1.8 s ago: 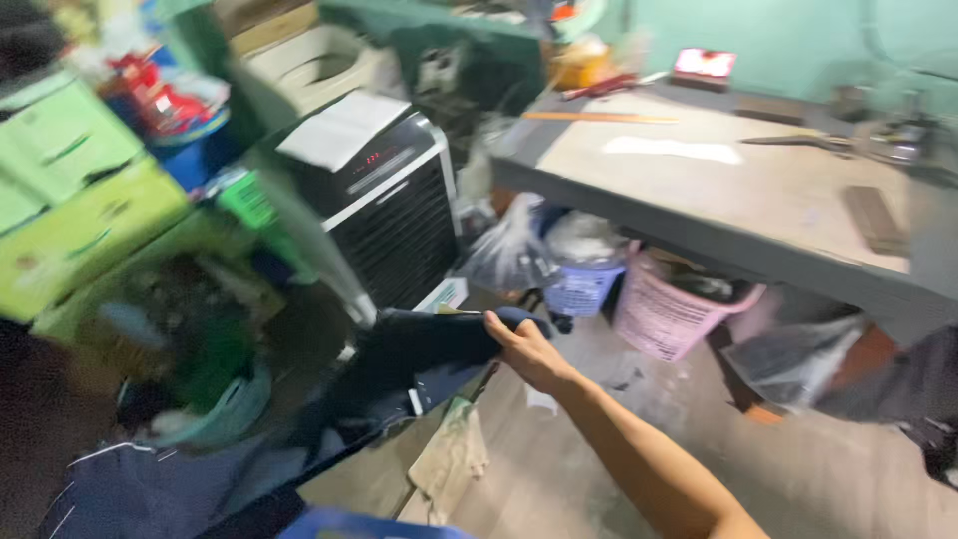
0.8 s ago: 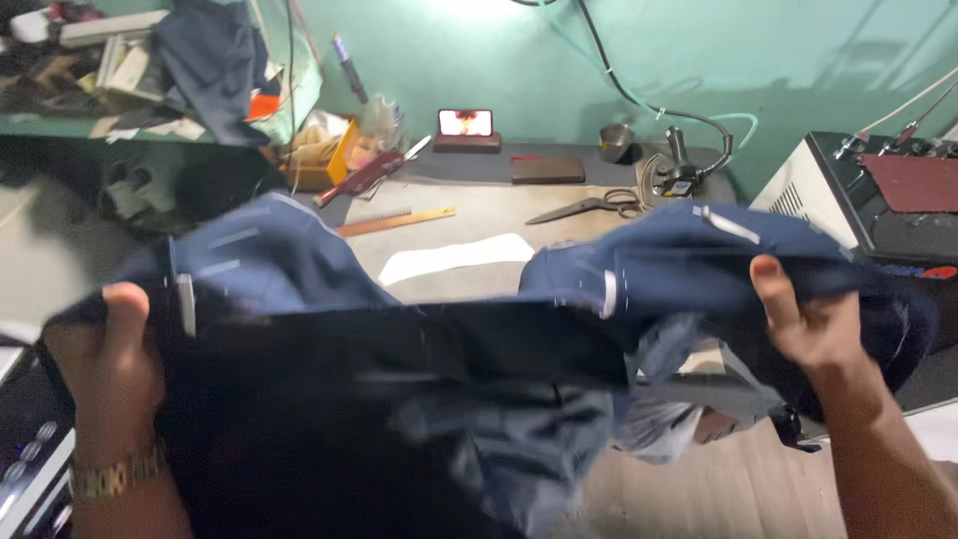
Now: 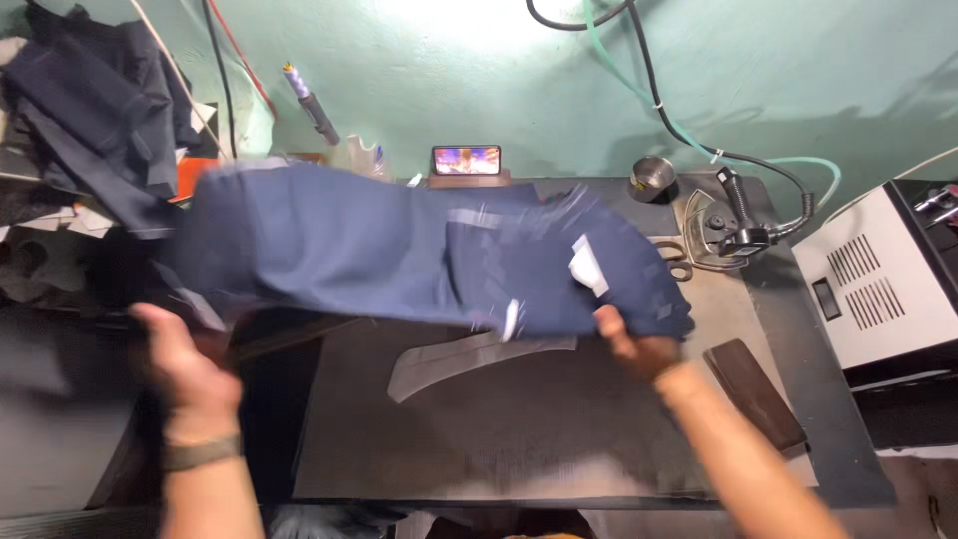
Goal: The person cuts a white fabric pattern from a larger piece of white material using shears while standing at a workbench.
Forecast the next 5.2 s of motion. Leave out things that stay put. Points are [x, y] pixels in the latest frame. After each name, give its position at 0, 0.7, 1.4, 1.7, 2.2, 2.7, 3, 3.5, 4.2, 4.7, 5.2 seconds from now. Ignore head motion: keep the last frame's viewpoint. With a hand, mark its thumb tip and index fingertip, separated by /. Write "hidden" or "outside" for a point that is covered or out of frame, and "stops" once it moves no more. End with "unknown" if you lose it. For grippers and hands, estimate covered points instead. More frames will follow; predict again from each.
navy blue jacket: [427, 255] [466, 276] [466, 276] [462, 283] [469, 292] [469, 292] [469, 292] [464, 305] [487, 330] [514, 355] [514, 355]
white paper collar pattern: [472, 355] [424, 369] [376, 392] [362, 425] [446, 405] [434, 398] [420, 361] [401, 394] [417, 402] [415, 405] [424, 401]
left hand: [148, 301]/[181, 324] [418, 391]/[413, 390] [307, 426]/[295, 429] [394, 452]/[395, 446] [505, 444]/[518, 459] [506, 430]/[497, 421] [391, 358]/[392, 363] [478, 433]/[482, 392] [478, 392]/[469, 404] [477, 391]/[468, 401] [495, 410]/[496, 401]
right hand: [601, 315]/[610, 278] [670, 398]/[669, 385] [636, 358]/[632, 381] [614, 356]/[617, 368] [595, 425]/[590, 450] [537, 413]/[525, 395] [480, 425]/[478, 405] [537, 390]/[531, 386] [518, 423]/[516, 423] [513, 418]/[513, 422] [507, 418]/[507, 418]

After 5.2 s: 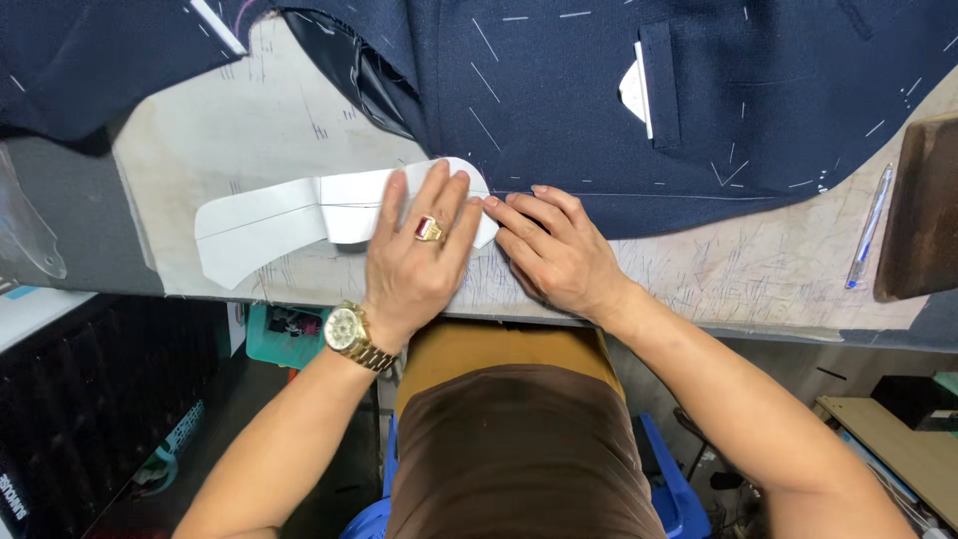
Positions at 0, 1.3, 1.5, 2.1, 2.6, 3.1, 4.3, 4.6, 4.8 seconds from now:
white paper collar pattern: [326, 210] [321, 196] [320, 195] stops

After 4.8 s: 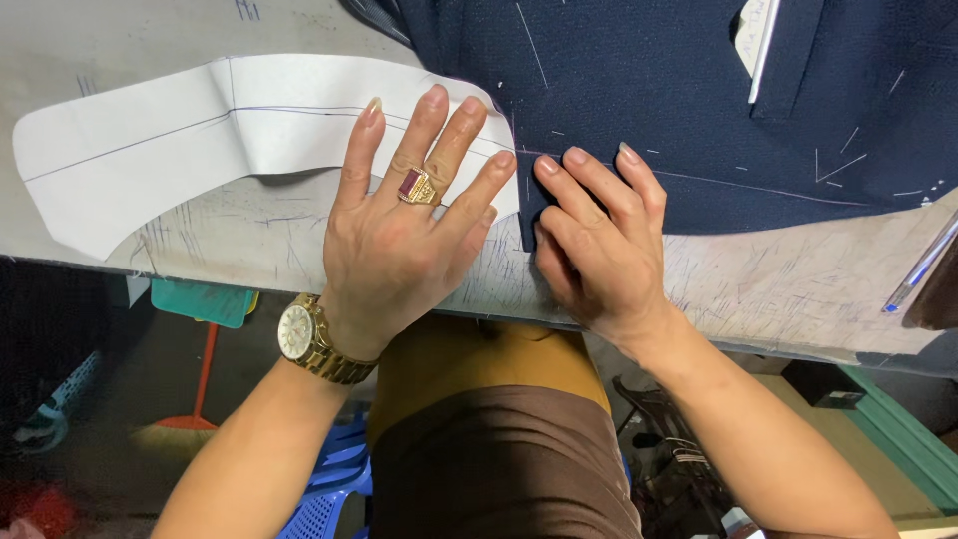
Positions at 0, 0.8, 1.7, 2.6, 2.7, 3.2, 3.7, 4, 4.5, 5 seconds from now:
navy blue jacket: [621, 75] [621, 75] [621, 75] [621, 75] [621, 75] [621, 75] [621, 75] [621, 75] outside outside
white paper collar pattern: [241, 115] [241, 114] [260, 348] [448, 245] [449, 245] [448, 246] [483, 260] [623, 131] [650, 191] [484, 145]
left hand: [487, 184]/[509, 155] [502, 196]/[507, 157] [428, 238]/[386, 254] [424, 229]/[425, 237] [428, 230]/[428, 240] [428, 233]/[433, 245] [370, 374]/[375, 324] outside [49, 96]/[53, 62] [161, 101]/[134, 2]
right hand: [548, 220]/[543, 221] [550, 220]/[544, 220] [543, 225]/[551, 228] [540, 225]/[551, 225] [540, 225]/[551, 225] [538, 223]/[549, 223] [615, 206]/[635, 163] [781, 182]/[924, 111] [498, 190]/[488, 158] [367, 98]/[376, 79]

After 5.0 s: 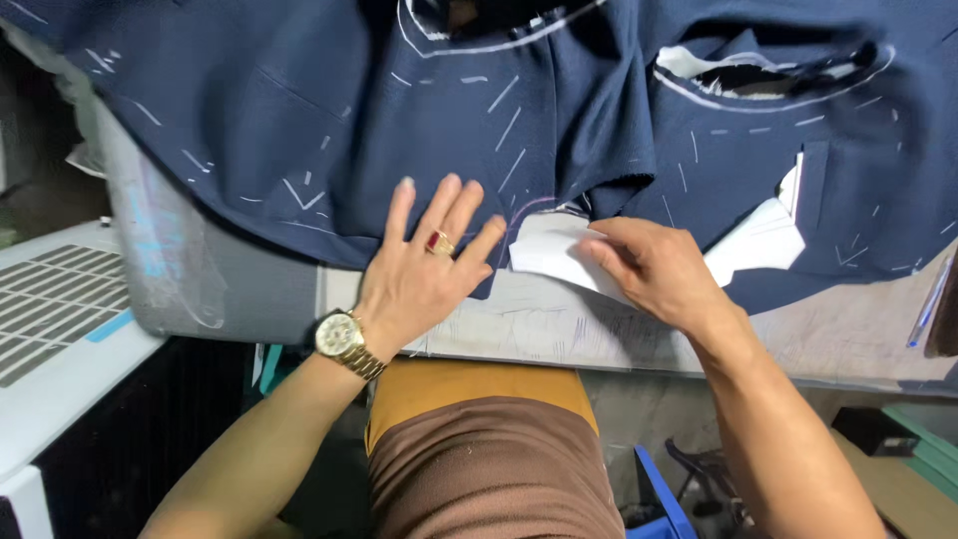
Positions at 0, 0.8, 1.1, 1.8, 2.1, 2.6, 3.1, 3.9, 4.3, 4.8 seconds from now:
navy blue jacket: [554, 112] [527, 150] stops
white paper collar pattern: [659, 266] [662, 252] [668, 233] [679, 226] stops
left hand: [493, 258]/[498, 217] [481, 262]/[513, 243] stops
right hand: [586, 245]/[585, 233] [551, 230]/[560, 210] [553, 213]/[581, 195] [510, 267]/[520, 241] stops

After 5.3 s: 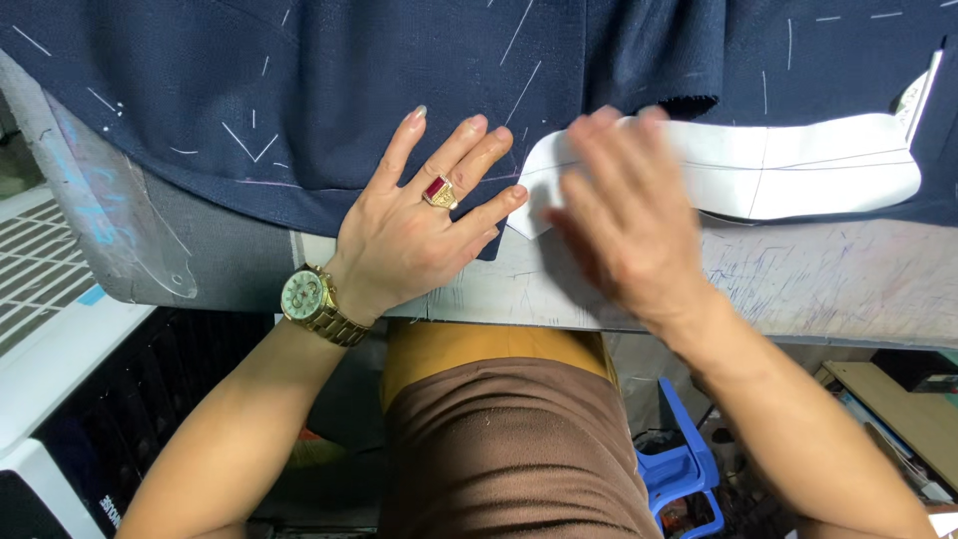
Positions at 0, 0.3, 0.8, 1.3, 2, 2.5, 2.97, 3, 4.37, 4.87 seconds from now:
navy blue jacket: [531, 67] [531, 67] [531, 67] [531, 67] [531, 67] [531, 67] outside outside hidden outside
white paper collar pattern: [751, 172] [766, 218] [618, 316] [617, 316] [618, 315] [814, 313] [817, 332] [868, 354] stops
left hand: [498, 206]/[521, 195] [493, 213]/[522, 194] [497, 229]/[523, 177] [500, 226]/[526, 176] [498, 226]/[525, 176] [669, 445]/[670, 323] [497, 272]/[495, 261] [476, 266]/[472, 260] unknown
right hand: [548, 210]/[566, 173] [586, 186]/[621, 149] [590, 273]/[596, 250] [586, 267]/[593, 239] [584, 263]/[591, 239] [806, 301]/[799, 284] [939, 296]/outside outside unknown

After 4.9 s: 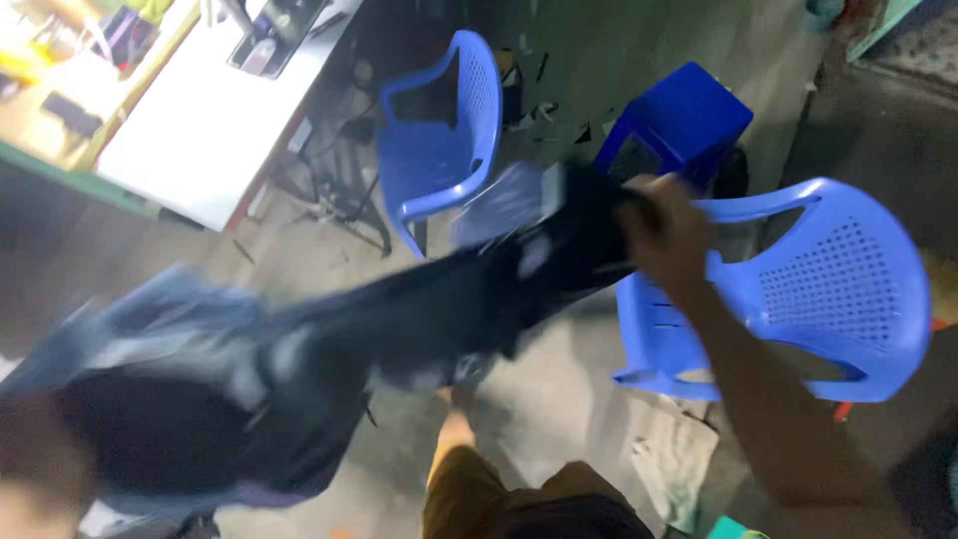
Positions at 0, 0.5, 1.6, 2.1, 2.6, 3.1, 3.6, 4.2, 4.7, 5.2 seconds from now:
navy blue jacket: [337, 344] outside outside outside hidden hidden hidden hidden hidden hidden
white paper collar pattern: [718, 393] [718, 393] [718, 393] [718, 393] [718, 393] [650, 183] [667, 125] stops
white fabric piece: hidden hidden hidden hidden hidden [580, 59] [608, 97] [700, 160] [731, 206] [734, 177]
tan cloth: hidden hidden hidden hidden hidden [566, 67] [566, 67] [566, 67] [638, 144] [659, 77]
left hand: [108, 372]/[112, 383] outside outside unknown
right hand: [618, 208]/[624, 196] [410, 378]/[403, 371] outside outside [576, 309]/[571, 299] [648, 219]/[646, 219] [617, 195]/[618, 202] [699, 207]/[701, 221] [751, 273]/[754, 286] [747, 240]/[751, 244]

